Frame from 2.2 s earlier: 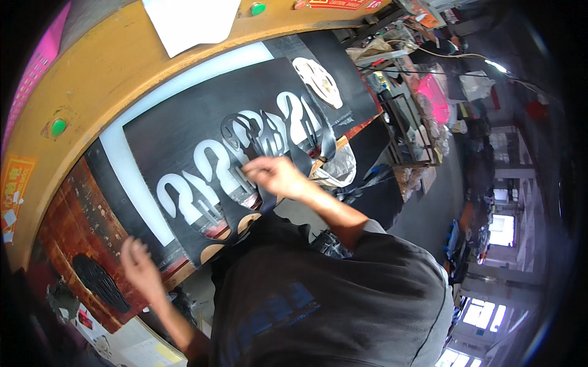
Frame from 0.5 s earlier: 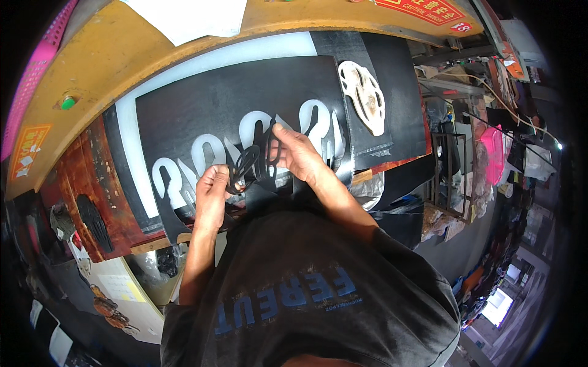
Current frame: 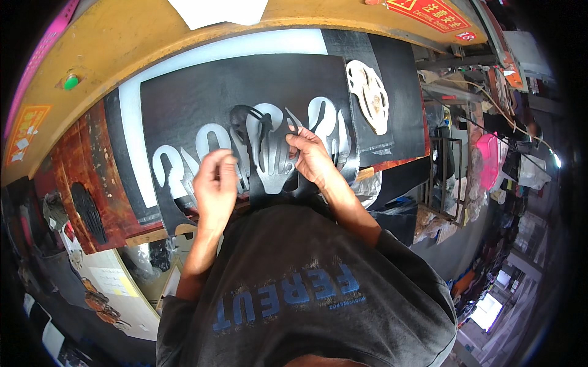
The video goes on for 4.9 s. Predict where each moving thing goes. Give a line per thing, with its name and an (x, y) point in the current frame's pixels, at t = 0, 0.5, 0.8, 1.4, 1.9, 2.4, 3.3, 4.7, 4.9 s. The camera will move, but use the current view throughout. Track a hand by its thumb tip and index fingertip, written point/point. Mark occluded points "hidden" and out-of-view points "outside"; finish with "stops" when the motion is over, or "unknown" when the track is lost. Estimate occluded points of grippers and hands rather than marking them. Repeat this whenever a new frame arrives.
large black sheet with cut-outs: (246, 115) (246, 115) (246, 115) (246, 115) (246, 115) (246, 115) (246, 115) (231, 126) (230, 124)
black slotted cut-out piece: (262, 142) (259, 137) (261, 133) (274, 116) (229, 95) (200, 92) (243, 104) (158, 183) (79, 210)
left hand: (228, 158)/(225, 150) (265, 159)/(266, 158) (263, 150)/(263, 148) (276, 132)/(278, 137) (225, 87)/(228, 95) (201, 89)/(208, 92) (258, 110)/(252, 121) (168, 185)/(171, 172) (84, 197)/(89, 183)
right hand: (288, 136)/(287, 130) (286, 147)/(291, 124) (281, 141)/(277, 126) (284, 148)/(282, 139) (261, 128)/(266, 127) (269, 156)/(258, 150) (264, 135)/(267, 132) (262, 107)/(261, 99) (273, 96)/(273, 94)

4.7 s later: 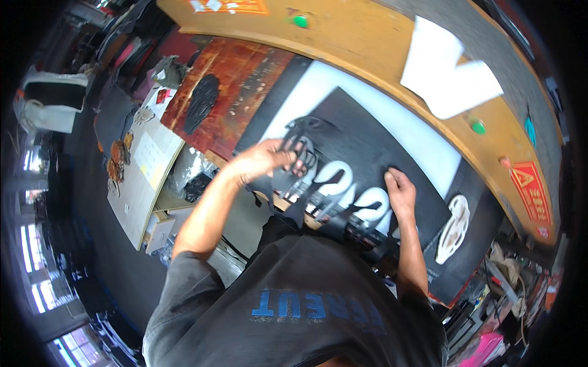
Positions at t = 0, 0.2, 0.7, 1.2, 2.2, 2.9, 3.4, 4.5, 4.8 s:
white cutting die: (453, 228) (453, 228) (453, 228) (453, 228) (452, 226) (455, 226) (456, 224) (420, 173) (347, 114)
large black sheet with cut-outs: (354, 165) (350, 163) (363, 174) (371, 175) (375, 182) (354, 156) (357, 151) (366, 152) (362, 152)
black slotted cut-out piece: (299, 147) (228, 95) (208, 104) (206, 96) stops
left hand: (295, 155)/(302, 151) (230, 91)/(242, 89) (199, 110)/(200, 112) (203, 109)/(193, 97) (387, 171)/(400, 141) (341, 154)/(344, 131) (331, 148)/(340, 141) (336, 189)/(347, 176) (295, 149)/(298, 146)
right hand: (388, 174)/(391, 169) (398, 173)/(399, 172) (413, 178)/(411, 182) (406, 174)/(407, 173) (443, 231)/(465, 219) (447, 224)/(470, 218) (448, 222)/(468, 214) (413, 188)/(430, 157) (348, 132)/(350, 100)

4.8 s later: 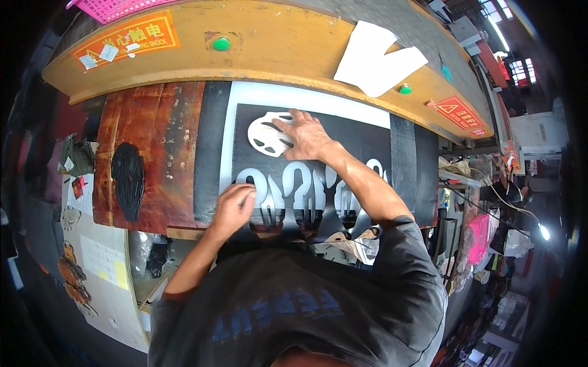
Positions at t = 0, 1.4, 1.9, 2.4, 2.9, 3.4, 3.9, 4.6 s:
white cutting die: (280, 135) (270, 135) (277, 133) hidden hidden hidden (265, 147) (317, 117)
large black sheet with cut-outs: (312, 163) (312, 163) (312, 163) (315, 128) (301, 122) (307, 129) (303, 180) (303, 180)
red wooden sliding table with white cutting board: (170, 156) (170, 149) (168, 151) (178, 128) (171, 117) (175, 125) (165, 158) (164, 167)
left hand: (254, 195)/(255, 191) (225, 190)/(226, 191) (215, 193)/(217, 195) (223, 146)/(221, 144) (225, 120)/(221, 122) (222, 146)/(219, 146) (224, 203)/(208, 193) (214, 223)/(205, 218)
right hand: (290, 153)/(278, 121) (280, 152)/(264, 119) (334, 151)/(339, 139) (374, 133)/(384, 129) (323, 139)/(327, 131) (324, 162)/(331, 153) (269, 170)/(265, 133) (322, 142)/(317, 97)

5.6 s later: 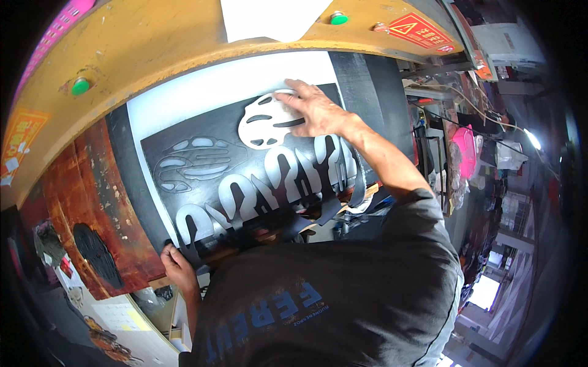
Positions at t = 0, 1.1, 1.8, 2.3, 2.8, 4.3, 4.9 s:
white cutting die: (276, 119) (277, 118) (276, 117) hidden hidden (268, 154) (279, 145)
large black sheet with cut-outs: (248, 165) (248, 165) (248, 165) (231, 121) (230, 132) (246, 190) (246, 190)
red wooden sliding table with white cutting board: (106, 211) (103, 207) (100, 210) (104, 195) (100, 198) (116, 223) (111, 229)
left hand: (173, 249)/(170, 246) (179, 224)/(173, 217) (176, 214)/(174, 207) (157, 197)/(152, 198) (157, 195)/(154, 198) (197, 262)/(196, 265) (200, 265)/(198, 268)
right hand: (298, 126)/(279, 97) (306, 136)/(305, 95) (305, 134)/(303, 96) (296, 120)/(300, 107) (300, 131)/(298, 119) (262, 162)/(251, 122) (313, 144)/(325, 121)

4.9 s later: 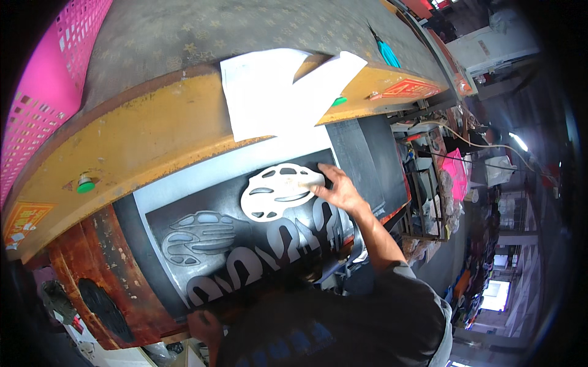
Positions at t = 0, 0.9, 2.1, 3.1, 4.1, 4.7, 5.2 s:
white cutting die: (280, 191) hidden hidden (283, 206) (373, 185) stops
large black sheet with cut-outs: (248, 234) (248, 234) (231, 164) (258, 231) stops
black slotted cut-out piece: hidden hidden hidden (261, 202) (261, 202) (182, 188) (252, 221)
red wooden sliding table with white cutting board: (110, 271) (101, 229) (100, 227) (118, 280) stops
left hand: (206, 312)/(203, 314) (152, 229)/(144, 226) (145, 211)/(138, 210) (237, 223)/(233, 208) (312, 197)/(310, 178) (187, 170)/(187, 190) (260, 240)/(255, 244)
right hand: (312, 188)/(321, 165) (321, 119)/(325, 105) (318, 150)/(321, 155) (295, 217)/(272, 174) (323, 178)/(320, 168) (322, 174)/(318, 169) (295, 174)/(293, 160)

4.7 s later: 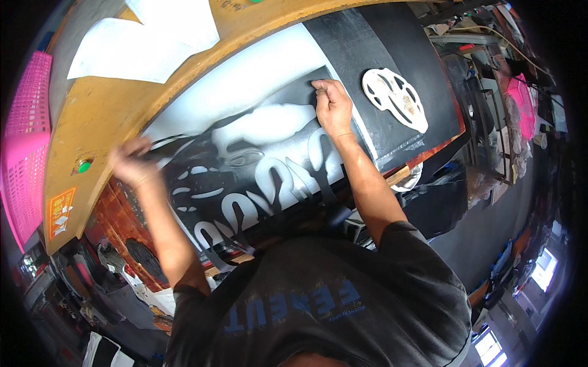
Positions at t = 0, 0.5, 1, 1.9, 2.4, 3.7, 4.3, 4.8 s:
black slotted cut-out piece: (170, 142) (240, 159) (265, 160) (249, 149) (260, 120) (213, 161) (137, 225) (146, 251)
left hand: (145, 135)/(149, 150) (227, 181)/(221, 185) (244, 153)/(238, 154) (201, 162)/(216, 158) (251, 151)/(253, 143) (191, 177)/(198, 165) (123, 235)/(126, 213) (136, 254)/(135, 254)
right hand: (321, 89)/(314, 85) (274, 97)/(273, 82) (232, 125)/(234, 124) (273, 151)/(253, 144) (279, 110)/(274, 109) (377, 63)/(351, 48) (179, 242)/(175, 237) (209, 236)/(209, 232)

